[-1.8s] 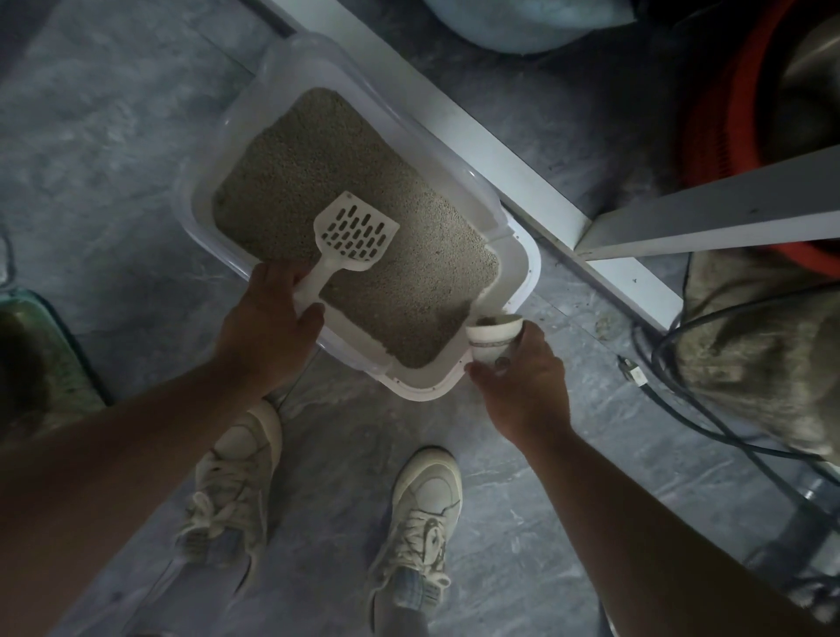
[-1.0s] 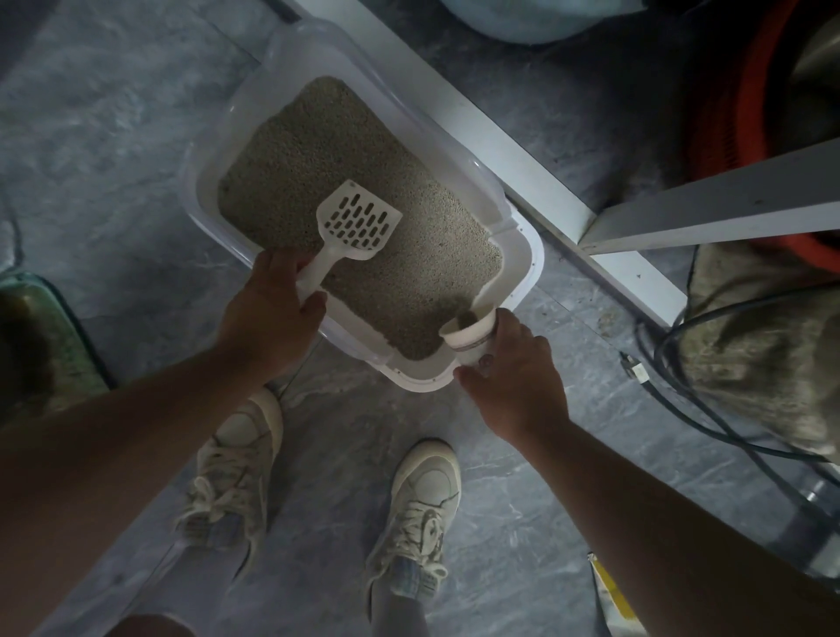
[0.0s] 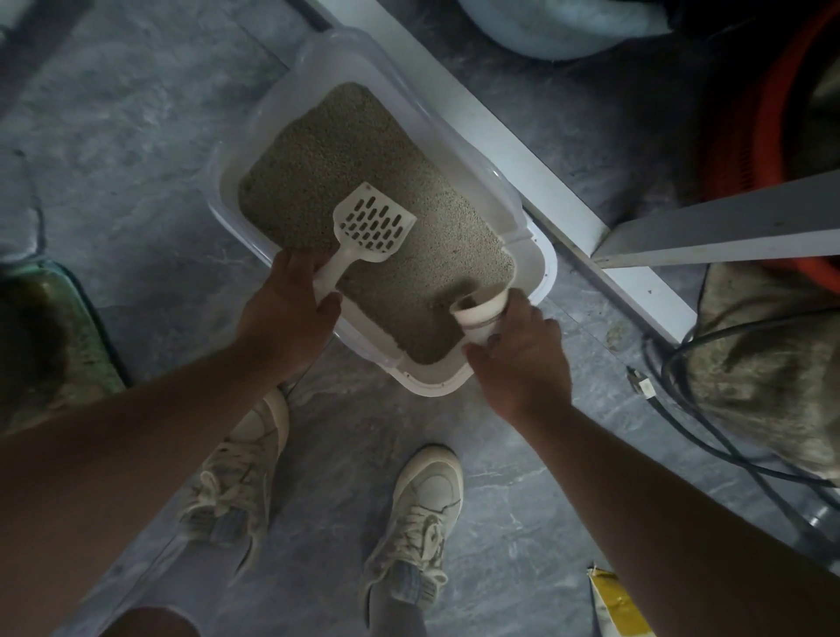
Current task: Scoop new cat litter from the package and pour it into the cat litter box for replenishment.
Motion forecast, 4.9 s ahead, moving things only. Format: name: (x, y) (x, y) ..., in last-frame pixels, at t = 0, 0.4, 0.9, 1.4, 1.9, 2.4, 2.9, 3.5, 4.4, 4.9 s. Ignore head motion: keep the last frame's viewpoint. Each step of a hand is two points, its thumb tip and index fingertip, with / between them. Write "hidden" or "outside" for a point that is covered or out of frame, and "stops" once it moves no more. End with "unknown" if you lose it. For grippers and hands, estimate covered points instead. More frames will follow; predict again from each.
white paper cup: (482, 317) (511, 285) (526, 300) (508, 324) (534, 299) (503, 329) (488, 338) (506, 317) (512, 310) (496, 319)
right hand: (469, 344)/(505, 298) (497, 314)/(537, 273) (506, 331)/(549, 293) (495, 349)/(534, 312) (510, 322)/(554, 293) (491, 357)/(528, 318) (473, 367)/(512, 325) (492, 340)/(533, 309) (480, 324)/(520, 323) (467, 330)/(509, 318)

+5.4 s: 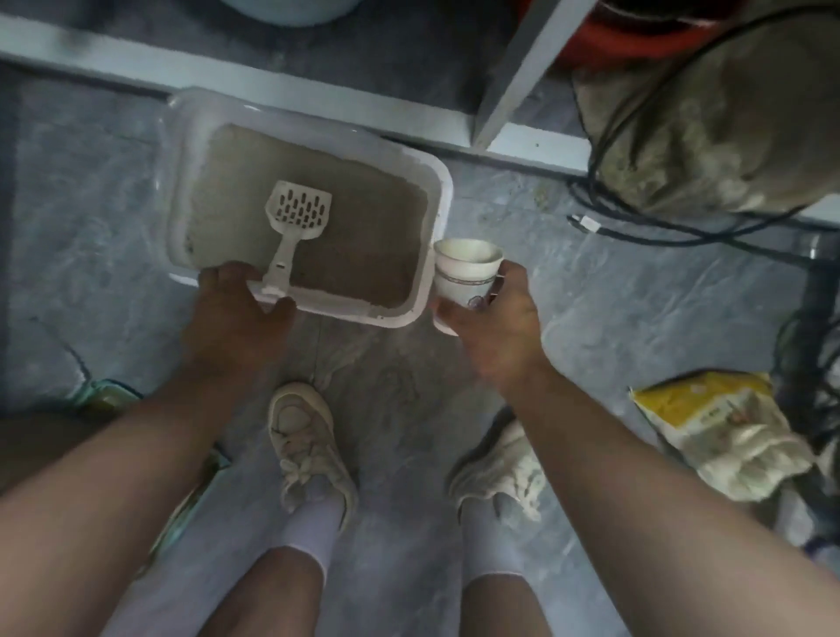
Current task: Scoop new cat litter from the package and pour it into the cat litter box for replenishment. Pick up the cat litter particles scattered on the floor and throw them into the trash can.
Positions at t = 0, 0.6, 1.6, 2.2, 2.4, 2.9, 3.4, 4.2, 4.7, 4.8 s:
white paper cup: (463, 280) (757, 503) (730, 451) (731, 452) (746, 470) (746, 470) (746, 470) hidden hidden hidden
left hand: (287, 300)/(252, 272) (657, 513)/(635, 478) (759, 497)/(754, 461) (755, 496)/(759, 466) (717, 486)/(718, 455) (578, 411)/(572, 379) (483, 353)/(485, 314) (426, 352)/(444, 313) (435, 317)/(441, 307) (435, 315)/(442, 302)
right hand: (433, 300)/(479, 264) (734, 511)/(761, 511) (739, 466)/(743, 461) (730, 459)/(746, 449) (755, 491)/(758, 485) (649, 432)/(649, 428) (549, 334)/(548, 317) (511, 278)/(508, 264) (483, 272)/(487, 233) (478, 267)/(484, 226)

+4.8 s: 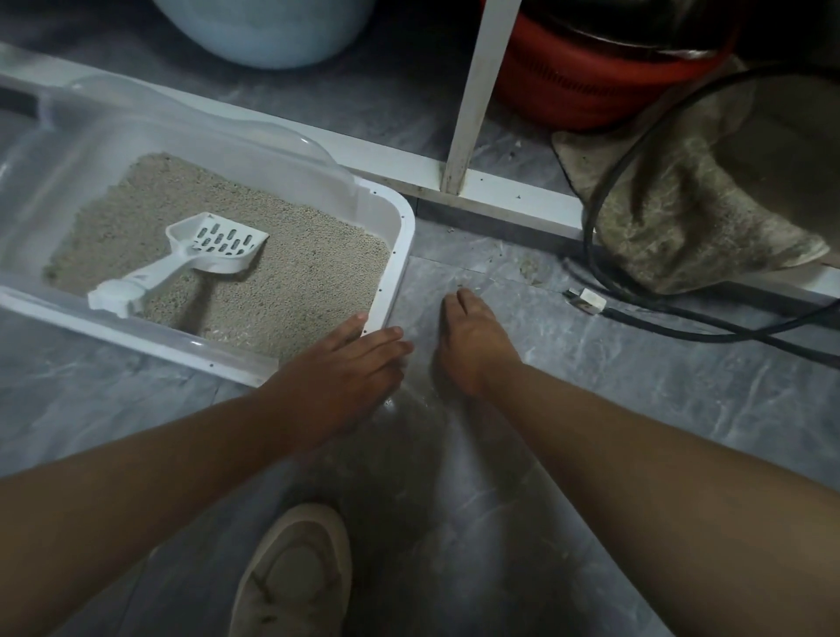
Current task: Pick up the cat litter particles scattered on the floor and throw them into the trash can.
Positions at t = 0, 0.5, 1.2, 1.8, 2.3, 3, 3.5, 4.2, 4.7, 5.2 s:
left hand: (373, 385)/(391, 375) (370, 386)/(399, 367) (366, 395)/(403, 358) (391, 378)/(384, 277) (391, 371)/(387, 278) (395, 383)/(388, 279) (395, 391)/(411, 295) (436, 427)/(452, 358) (437, 428)/(452, 360) (484, 430)/(506, 368)
right hand: (446, 335)/(455, 285) (455, 331)/(455, 274) (520, 342)/(518, 336) (428, 371)/(434, 322) (440, 384)/(435, 341) (468, 404)/(454, 358) (461, 373)/(450, 325) (490, 409)/(489, 358) (499, 404)/(494, 357) (550, 396)/(549, 389)

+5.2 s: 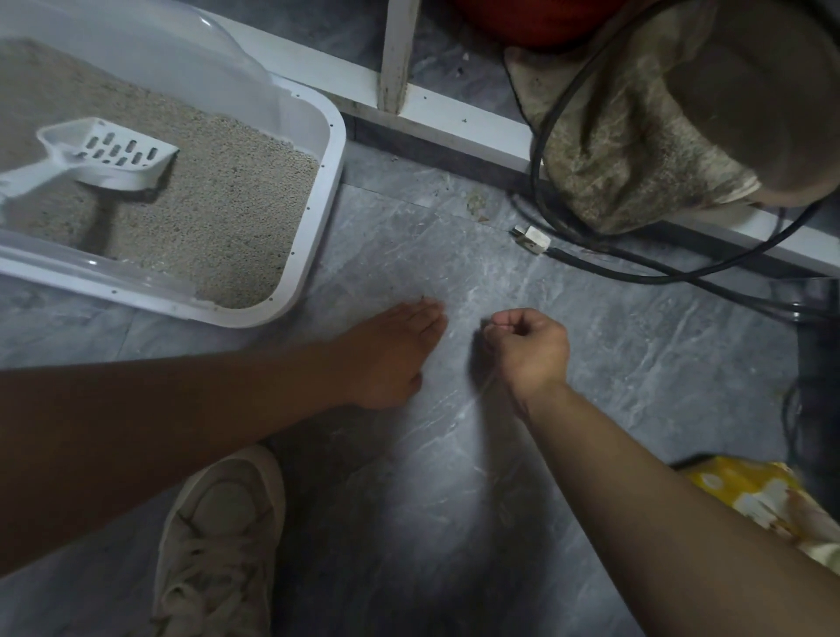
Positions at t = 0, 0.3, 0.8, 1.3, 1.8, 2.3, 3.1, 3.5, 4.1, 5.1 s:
small bunch of cat litter granules: (413, 302) (413, 302) (413, 302) (413, 302) (413, 302) (413, 302) hidden hidden (378, 338) (317, 360)
left hand: (421, 367)/(446, 306) (370, 341)/(378, 278) (367, 318)/(374, 277) (361, 293)/(385, 310) (351, 303)/(379, 326) (349, 304)/(379, 326) (354, 301)/(383, 324) (358, 291)/(410, 315) (393, 285)/(445, 316) (330, 304)/(377, 327)
right hand: (489, 334)/(486, 326) (417, 348)/(413, 303) (417, 335)/(407, 290) (470, 296)/(461, 295) (421, 313)/(419, 313) (454, 315)/(450, 315) (435, 311)/(428, 304) (370, 340)/(363, 332) (408, 324)/(383, 306) (415, 336)/(414, 291)

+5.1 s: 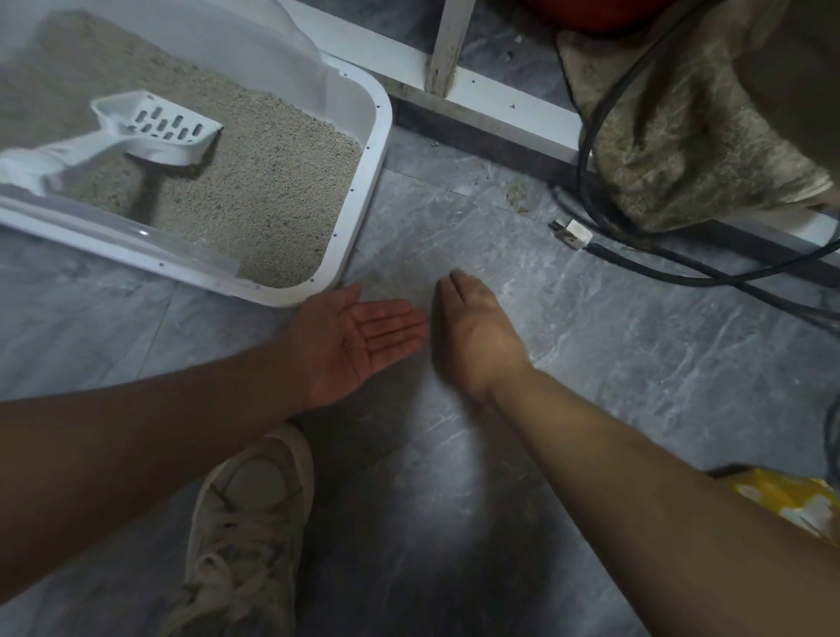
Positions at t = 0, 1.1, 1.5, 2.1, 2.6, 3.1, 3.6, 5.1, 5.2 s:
small bunch of cat litter granules: (354, 344) (344, 349) (348, 349) (343, 348) (345, 349) (346, 350) (353, 351) hidden (393, 344)
left hand: (368, 289)/(414, 315) (364, 294)/(408, 322) (369, 295)/(413, 322) (365, 296)/(409, 323) (370, 297)/(410, 326) (373, 300)/(411, 328) (381, 302)/(418, 331) (428, 281)/(481, 305) (427, 284)/(477, 309)
right hand: (449, 326)/(449, 281) (421, 301)/(403, 254) (444, 335)/(427, 311) (480, 341)/(463, 320) (499, 329)/(486, 322) (518, 342)/(501, 333) (479, 336)/(466, 329) (429, 354)/(404, 317) (443, 345)/(417, 332)

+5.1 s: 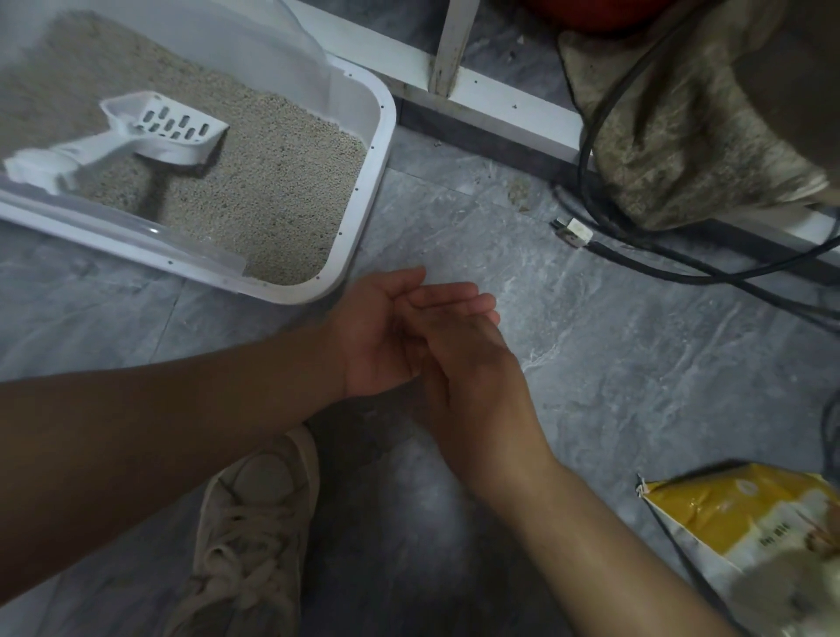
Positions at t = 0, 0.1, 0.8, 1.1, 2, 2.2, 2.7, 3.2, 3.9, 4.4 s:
small bunch of cat litter granules: hidden (398, 340) (364, 351) (361, 353) (370, 346) (370, 346) (370, 345) (370, 344) (366, 348) hidden
left hand: (432, 279)/(484, 302) (431, 282)/(481, 306) (389, 304)/(427, 330) (386, 306)/(425, 332) (392, 302)/(430, 325) (404, 297)/(441, 321) (414, 293)/(438, 313) (393, 299)/(428, 325) (397, 301)/(434, 325) (417, 295)/(461, 317)
right hand: (434, 349)/(409, 314) (447, 341)/(422, 328) (475, 324)/(486, 314) (483, 319)/(477, 323) (434, 323)/(433, 321) (386, 360)/(381, 344) (391, 344)/(388, 346) (484, 315)/(502, 293) (487, 325)/(491, 336) (402, 325)/(409, 316)

